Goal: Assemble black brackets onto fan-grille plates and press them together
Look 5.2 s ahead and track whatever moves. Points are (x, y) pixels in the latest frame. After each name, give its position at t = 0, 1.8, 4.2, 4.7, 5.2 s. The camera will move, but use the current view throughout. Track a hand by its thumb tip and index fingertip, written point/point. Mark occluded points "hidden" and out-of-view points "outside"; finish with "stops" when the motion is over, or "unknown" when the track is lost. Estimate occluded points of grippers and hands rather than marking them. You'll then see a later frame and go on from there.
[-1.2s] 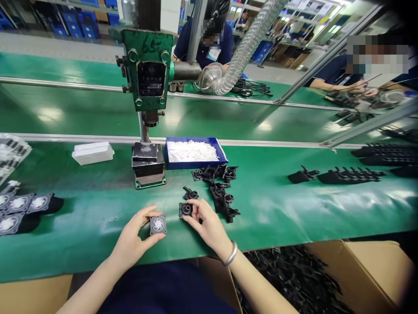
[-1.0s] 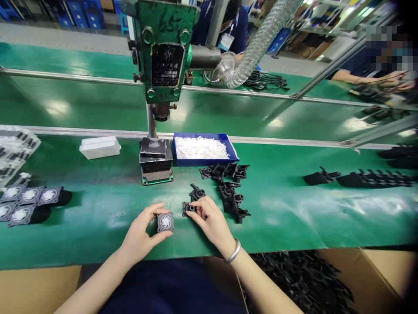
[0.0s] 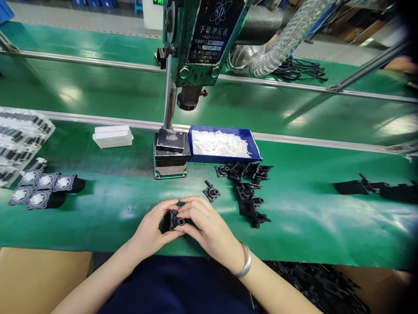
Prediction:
black housing with white fan grille: (170, 222) (171, 129) hidden hidden hidden
black plastic bracket: (178, 220) (174, 121) hidden hidden hidden
black plastic bracket: hidden hidden hidden (264, 169) (232, 189)
left hand: (181, 230)/(177, 203) (183, 132)/(174, 118) unknown

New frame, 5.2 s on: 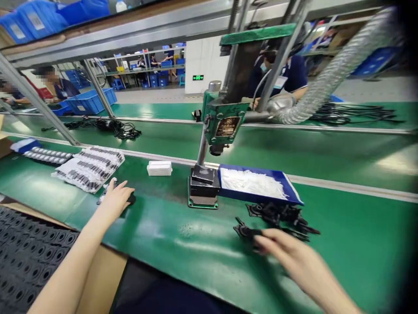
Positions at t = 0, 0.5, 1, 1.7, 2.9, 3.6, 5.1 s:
black housing with white fan grille: (127, 198) (186, 225) (193, 225) stops
black plastic bracket: (268, 231) (228, 245) (226, 246) (226, 246) (230, 237) (229, 235) (231, 251)
left hand: (130, 198)/(135, 191) (187, 228)/(191, 207) (201, 208)/(190, 168) (197, 190)/(188, 179) (200, 185)/(190, 165) unknown

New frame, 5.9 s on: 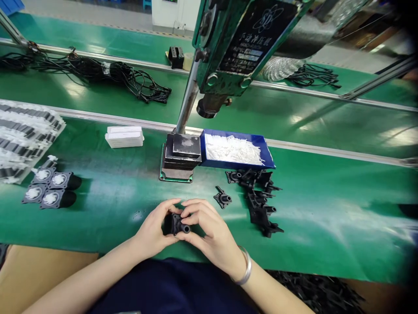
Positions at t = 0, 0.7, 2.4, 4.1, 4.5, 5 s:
black housing with white fan grille: (172, 224) (173, 224) (178, 132) (351, 197) stops
black plastic bracket: (181, 225) (182, 223) (180, 125) (365, 195) stops
black housing with white fan grille: (55, 199) (55, 199) (55, 199) hidden (176, 226) (172, 228)
black plastic bracket: (223, 198) (223, 198) (223, 198) (219, 197) (194, 211) (179, 227)
left hand: (184, 233)/(180, 202) (183, 232)/(180, 204) (197, 140)/(188, 124) unknown

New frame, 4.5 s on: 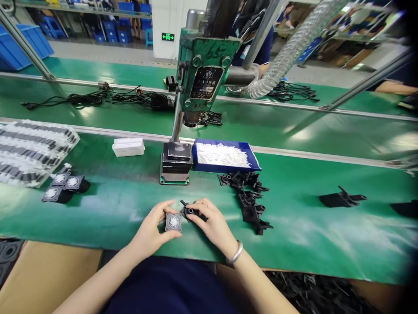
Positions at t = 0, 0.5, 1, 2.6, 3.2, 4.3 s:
black housing with white fan grille: (173, 223) (170, 224) (169, 223) (176, 142) (176, 142) (335, 193)
black plastic bracket: (190, 211) (175, 222) (174, 221) (180, 136) (181, 136) (347, 193)
left hand: (179, 232)/(174, 203) (178, 231)/(175, 206) (177, 232)/(175, 207) (188, 145)/(182, 133) (188, 143)/(180, 133) (231, 220)/(243, 211)
right hand: (190, 215)/(186, 208) (171, 228)/(176, 224) (170, 228)/(174, 222) unknown

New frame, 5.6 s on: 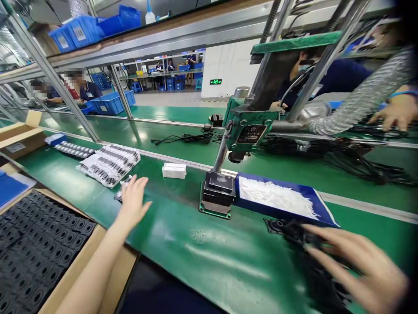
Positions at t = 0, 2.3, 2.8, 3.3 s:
black housing with white fan grille: hidden (228, 188) (234, 170) (233, 171)
black plastic bracket: (310, 240) (222, 188) (229, 169) (228, 167)
left hand: (148, 200)/(148, 181) (224, 203)/(222, 187) (236, 177)/(229, 165) (235, 176)/(228, 164)
right hand: (308, 250)/(298, 227) (273, 169)/(283, 150) unknown

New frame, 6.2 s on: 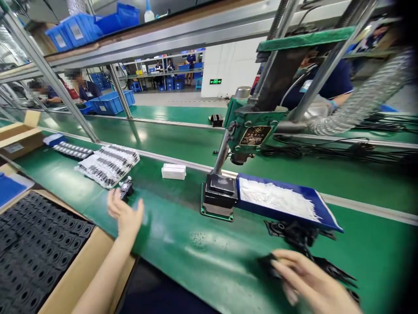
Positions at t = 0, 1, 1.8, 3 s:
black housing with white fan grille: (119, 196) (219, 229) (211, 227) (228, 178)
black plastic bracket: (270, 264) (235, 241) (216, 238) (229, 171)
left hand: (141, 199)/(119, 189) (214, 247)/(211, 221) (216, 249)/(214, 225) (235, 181)/(229, 168)
right hand: (273, 260)/(269, 254) (231, 243)/(234, 242) (213, 240)/(217, 236) unknown

